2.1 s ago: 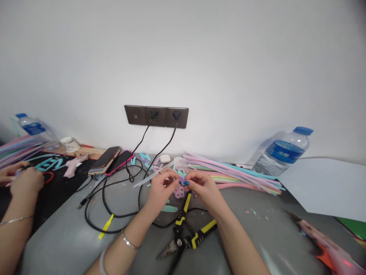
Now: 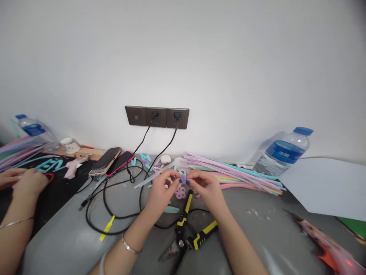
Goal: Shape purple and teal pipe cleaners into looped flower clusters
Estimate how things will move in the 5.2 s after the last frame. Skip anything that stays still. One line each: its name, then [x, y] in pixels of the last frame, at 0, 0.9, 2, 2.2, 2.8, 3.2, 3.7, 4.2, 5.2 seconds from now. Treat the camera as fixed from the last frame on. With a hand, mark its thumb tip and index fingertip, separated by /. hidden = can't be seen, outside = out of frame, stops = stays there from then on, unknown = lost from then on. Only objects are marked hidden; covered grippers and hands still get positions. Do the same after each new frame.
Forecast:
left hand: [178, 179]/[181, 179] [178, 181]/[176, 179] [180, 180]/[180, 183] [181, 182]/[179, 185] [179, 181]/[177, 184] [183, 182]/[181, 177] [187, 183]/[180, 182] [184, 178]/[181, 179] [183, 185]/[177, 184]
right hand: [186, 179]/[187, 180] [185, 181]/[186, 180] [193, 179]/[192, 177] [192, 180]/[190, 179] [195, 176]/[193, 178] [193, 177]/[190, 180] [190, 181]/[188, 185] stops

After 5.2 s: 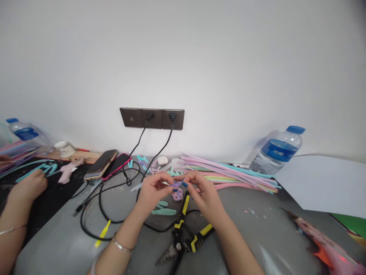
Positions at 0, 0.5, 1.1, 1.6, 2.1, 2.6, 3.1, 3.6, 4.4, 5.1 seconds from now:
purple pipe cleaner flower: [177, 184] [175, 184] [172, 179] [174, 182] [177, 177] [176, 175] [174, 175] [174, 173] [183, 179] [180, 186]
left hand: [178, 187]/[173, 187] [177, 186]/[172, 185] [172, 180]/[170, 177] [174, 183]/[174, 180] [173, 175]/[172, 176] [175, 174]/[176, 174] [178, 178]/[176, 176] [176, 178]/[176, 179] [177, 183]/[179, 189] [175, 187]/[175, 187]
right hand: [186, 182]/[184, 185] [183, 183]/[179, 186] [179, 183]/[175, 180] [181, 184]/[179, 185] [187, 180]/[184, 183] [184, 179]/[182, 181] [179, 179]/[179, 183] [185, 176]/[182, 172] [185, 178]/[187, 176] [178, 186]/[178, 182]

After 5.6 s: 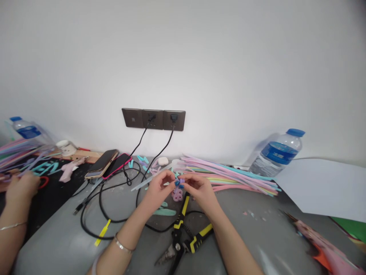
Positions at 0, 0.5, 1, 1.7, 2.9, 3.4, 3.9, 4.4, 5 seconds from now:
left hand: [177, 182]/[174, 182] [179, 182]/[176, 179] [178, 180]/[175, 181] [177, 175]/[178, 175] [174, 183]/[175, 182] [176, 185]/[178, 187] [180, 190]/[181, 188] [177, 189]/[180, 194] [176, 184]/[180, 186]
right hand: [179, 184]/[178, 179] [179, 183]/[179, 178] [178, 184]/[181, 183] [181, 179]/[184, 181] [181, 180]/[184, 179] [186, 180]/[188, 182] [186, 184]/[189, 184] [187, 184]/[189, 187] [186, 183]/[186, 183]

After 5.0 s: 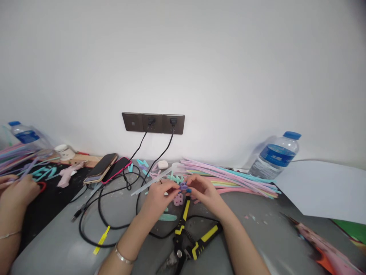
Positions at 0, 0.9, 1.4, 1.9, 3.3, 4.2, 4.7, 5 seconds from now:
purple pipe cleaner flower: [184, 188] [183, 189] [186, 192] [186, 199] [182, 187] stops
left hand: [177, 189]/[180, 190] [180, 192]/[183, 187] [178, 192]/[182, 194] [180, 199]/[183, 204] [180, 188]/[181, 192] [181, 190]/[180, 193] [178, 186]/[178, 189] [183, 186]/[182, 191]

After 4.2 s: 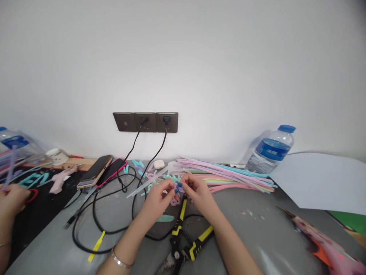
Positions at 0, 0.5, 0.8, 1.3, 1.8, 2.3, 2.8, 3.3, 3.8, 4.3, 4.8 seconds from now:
purple pipe cleaner flower: [178, 186] [178, 183] [178, 184] [177, 183] [179, 188] [178, 187] [179, 192] [174, 186] [175, 186] [173, 180] [177, 189]
left hand: [176, 190]/[176, 193] [174, 186]/[173, 189] [178, 186]/[178, 191] [177, 186]/[178, 191] [181, 191]/[180, 195] [177, 187]/[178, 194] [176, 191]/[177, 198] [172, 185]/[174, 187] [176, 187]/[175, 187] [171, 180]/[171, 181] [177, 188]/[179, 192]
right hand: [179, 182]/[184, 188] [179, 182]/[179, 182] [180, 181]/[184, 182] [180, 182]/[184, 184] [180, 186]/[181, 182] [178, 186]/[181, 186] [179, 191]/[182, 190] [174, 186]/[178, 188] [179, 185]/[180, 189] [178, 180]/[180, 184] [179, 187]/[180, 187]

